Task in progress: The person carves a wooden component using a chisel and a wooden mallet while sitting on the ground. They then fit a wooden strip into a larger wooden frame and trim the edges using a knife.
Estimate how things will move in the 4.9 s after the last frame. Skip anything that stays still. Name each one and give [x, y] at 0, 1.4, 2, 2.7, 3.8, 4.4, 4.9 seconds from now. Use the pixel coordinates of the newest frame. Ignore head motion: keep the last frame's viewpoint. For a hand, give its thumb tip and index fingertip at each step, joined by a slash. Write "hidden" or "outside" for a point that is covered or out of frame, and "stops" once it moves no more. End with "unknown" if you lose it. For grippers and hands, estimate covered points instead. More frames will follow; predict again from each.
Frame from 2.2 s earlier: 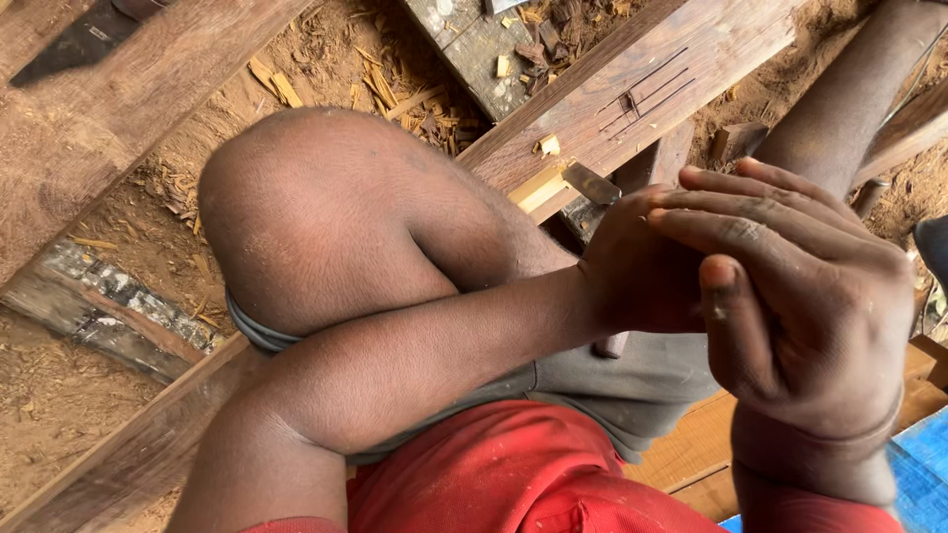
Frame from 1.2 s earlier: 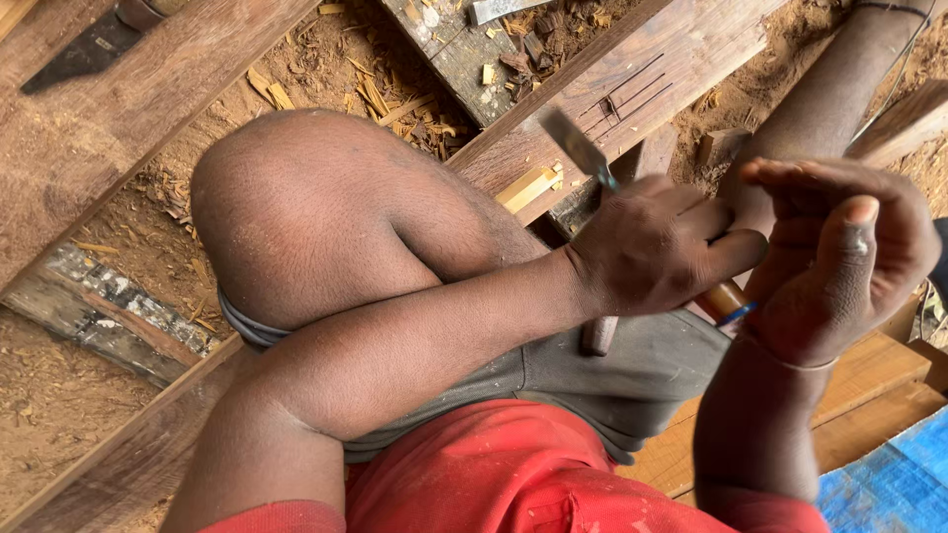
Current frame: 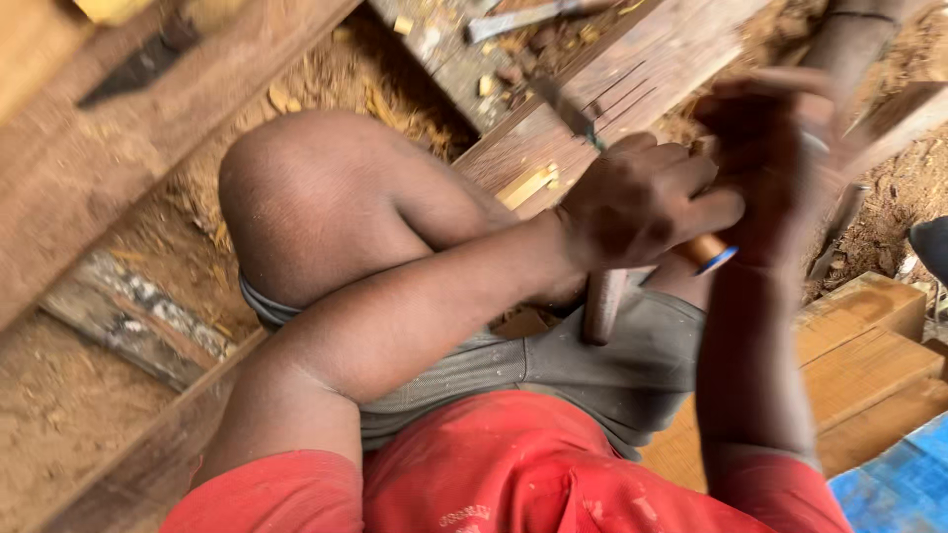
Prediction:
chisel with blue collar and light wooden handle: [618, 166] [670, 62] [683, 37] stops
short light wooden strip: [523, 188] [672, 58] [591, 3] [661, 71] [622, 103] [592, 109] outside
left hand: [704, 215]/[706, 209] outside outside outside [15, 111]/outside [25, 129]/outside [641, 12]/outside
right hand: [791, 154]/[726, 147] [592, 154]/[633, 91] [580, 145]/[625, 89] [581, 128]/[601, 97] [570, 158]/[585, 127] [552, 158]/[581, 120] [563, 102]/[621, 49]

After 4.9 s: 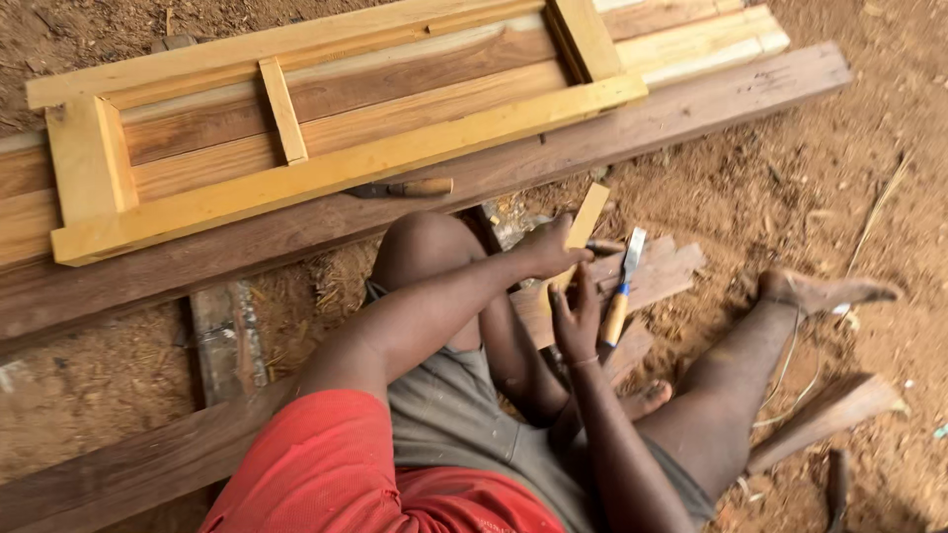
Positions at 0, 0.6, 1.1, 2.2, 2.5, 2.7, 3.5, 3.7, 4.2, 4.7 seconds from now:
dark wooden mallet: [612, 370] [612, 370] [612, 370] [612, 370] [612, 370] [601, 353] [661, 382] [767, 298] [597, 62] [526, 88]
short light wooden strip: [578, 237] [413, 75] [433, 61] [446, 70] [443, 75] [442, 79] [429, 52] stops
left hand: [594, 256]/[573, 221] [420, 70]/[401, 62] [434, 57]/[410, 41] [449, 52]/[440, 59] unknown
right hand: [549, 287]/[580, 262] [535, 300]/[549, 272] [540, 290]/[551, 265] [541, 286]/[551, 263] [553, 286]/[558, 272] [596, 305]/[617, 286] [649, 354]/[684, 345] [767, 297]/[771, 276] [552, 66]/[591, 39] [480, 83]/[500, 80]

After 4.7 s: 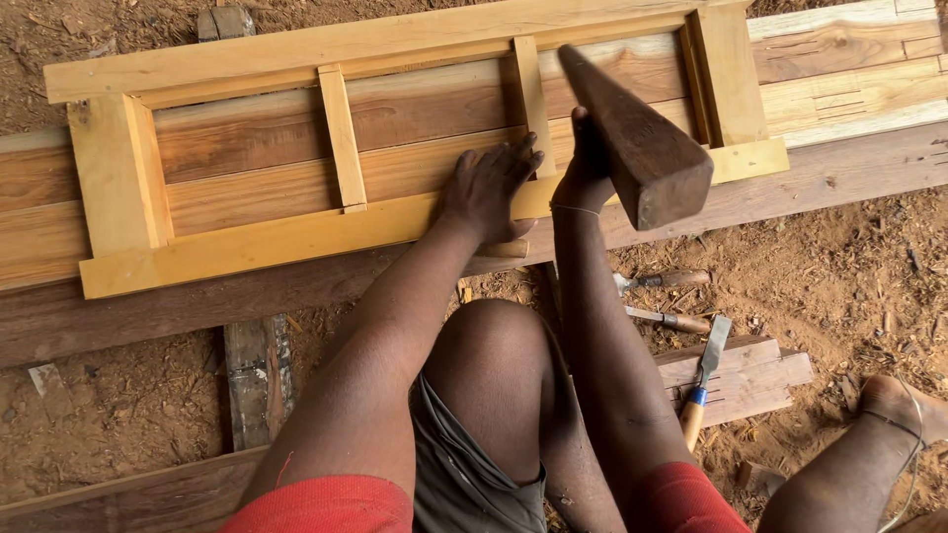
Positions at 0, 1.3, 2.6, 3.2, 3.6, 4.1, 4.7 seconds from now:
dark wooden mallet: [640, 141] [597, 130] [700, 203] [681, 206] [670, 189] [611, 160] [700, 217]
right hand: [579, 111]/[604, 109] [542, 124]/[582, 91] [600, 201]/[622, 181] [590, 202]/[616, 178] [586, 174]/[608, 155] [550, 143]/[598, 107] [622, 206]/[657, 186]

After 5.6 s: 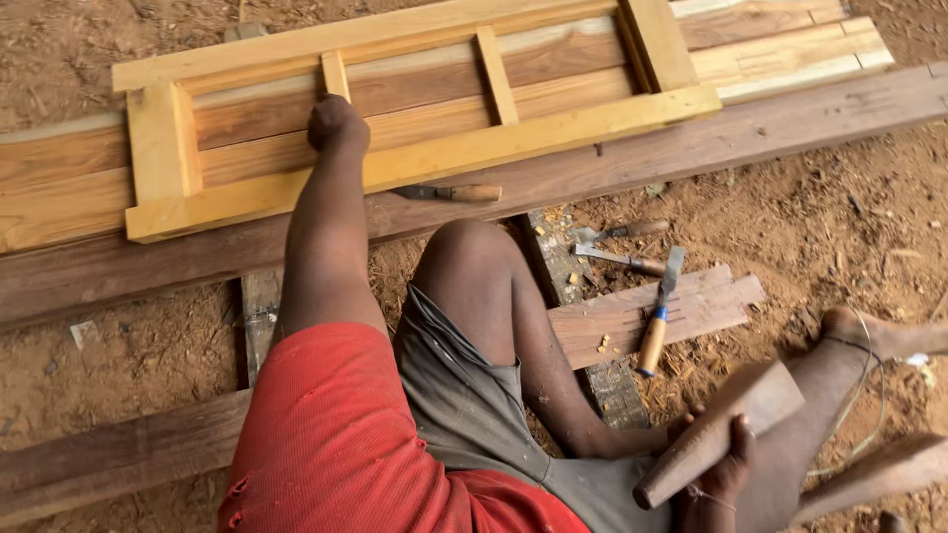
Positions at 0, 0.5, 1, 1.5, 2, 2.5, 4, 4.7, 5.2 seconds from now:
dark wooden mallet: [723, 426] [709, 430] [652, 421] [612, 412] [605, 419] [605, 403] stops
short light wooden strip: [338, 92] [437, 85] hidden hidden hidden [535, 330] stops
left hand: [335, 102]/[335, 107] [409, 137]/[395, 106] [344, 329]/[360, 328] [380, 349]/[389, 343] [370, 342]/[378, 338] [517, 247]/[515, 232] [544, 340]/[544, 324] [541, 345]/[536, 324] [555, 334]/[550, 322]
right hand: [746, 421]/[699, 409] [735, 414]/[685, 403] [658, 404]/[644, 402] [611, 399]/[621, 401] [601, 409]/[623, 408] [594, 400]/[615, 403] [610, 399]/[631, 402] [605, 395]/[630, 406] [600, 394]/[626, 400]

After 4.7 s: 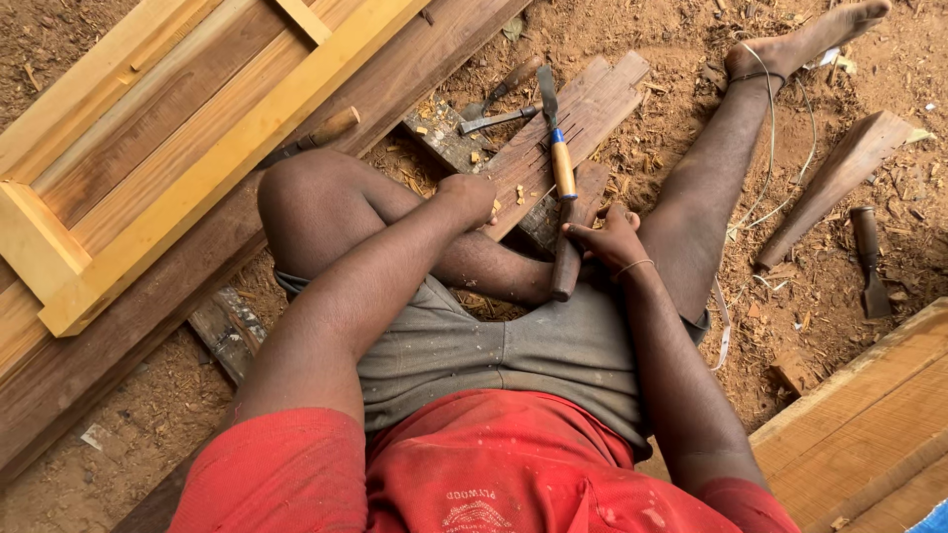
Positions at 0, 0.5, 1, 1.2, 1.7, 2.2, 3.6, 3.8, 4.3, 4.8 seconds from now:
chisel with blue collar and light wooden handle: [555, 136] [555, 136] [552, 133] [550, 131] [478, 70] [488, 131] [504, 155] [528, 176] [524, 179] [521, 181]
dark wooden mallet: [578, 230] [578, 230] [578, 230] [578, 230] [580, 225] [571, 219] [586, 208] [697, 173] [557, 154] [584, 134]
left hand: [486, 224]/[471, 211] [489, 207]/[481, 200] [541, 181]/[572, 176] [548, 169]/[576, 160] [485, 62]/[487, 36] [516, 124]/[501, 123] [530, 153]/[523, 138] [555, 174]/[530, 171] [562, 163]/[550, 153] [542, 186]/[542, 176]
right hand: [566, 226]/[598, 220] [562, 229]/[591, 218] [558, 230]/[592, 221] [555, 234]/[596, 202] [576, 223]/[588, 212] [572, 219]/[577, 201] [582, 230]/[614, 199] [648, 234]/[711, 175] [620, 175]/[636, 145] [624, 196]/[646, 130]

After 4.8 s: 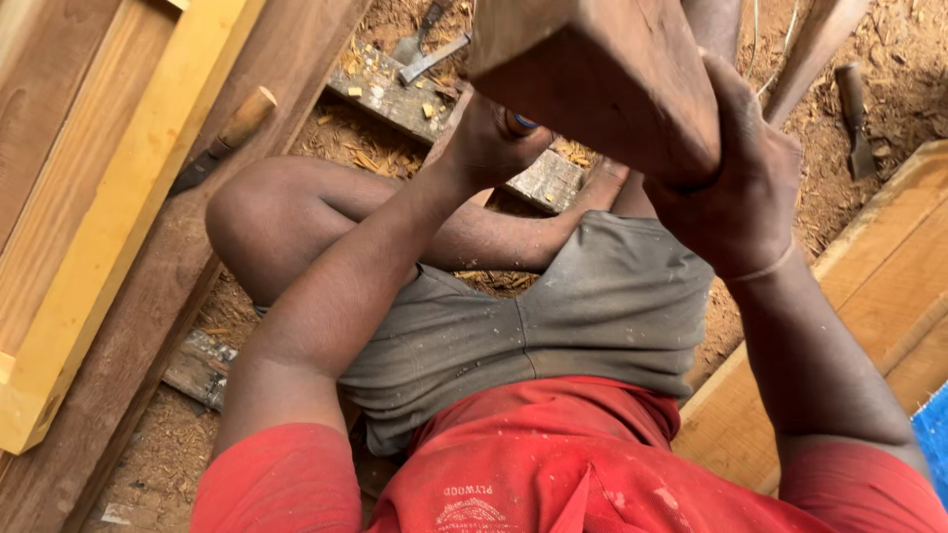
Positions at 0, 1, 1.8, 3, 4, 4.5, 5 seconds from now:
chisel with blue collar and light wooden handle: [515, 124] hidden [492, 101] hidden [464, 90] [512, 111] hidden
dark wooden mallet: [607, 81] [598, 127] [674, 101] [580, 93] [588, 185] [633, 145] [608, 97]
left hand: [547, 133]/[545, 121] [542, 138]/[544, 114] [541, 98]/[512, 108] [525, 124]/[521, 104] [511, 78]/[487, 96] [552, 109]/[530, 118] [556, 127]/[555, 99]
right hand: [666, 145]/[693, 63] [656, 165]/[678, 81] [638, 190]/[690, 121] [650, 142]/[679, 58] [570, 221]/[576, 215] [594, 209]/[614, 173] [652, 144]/[698, 72]

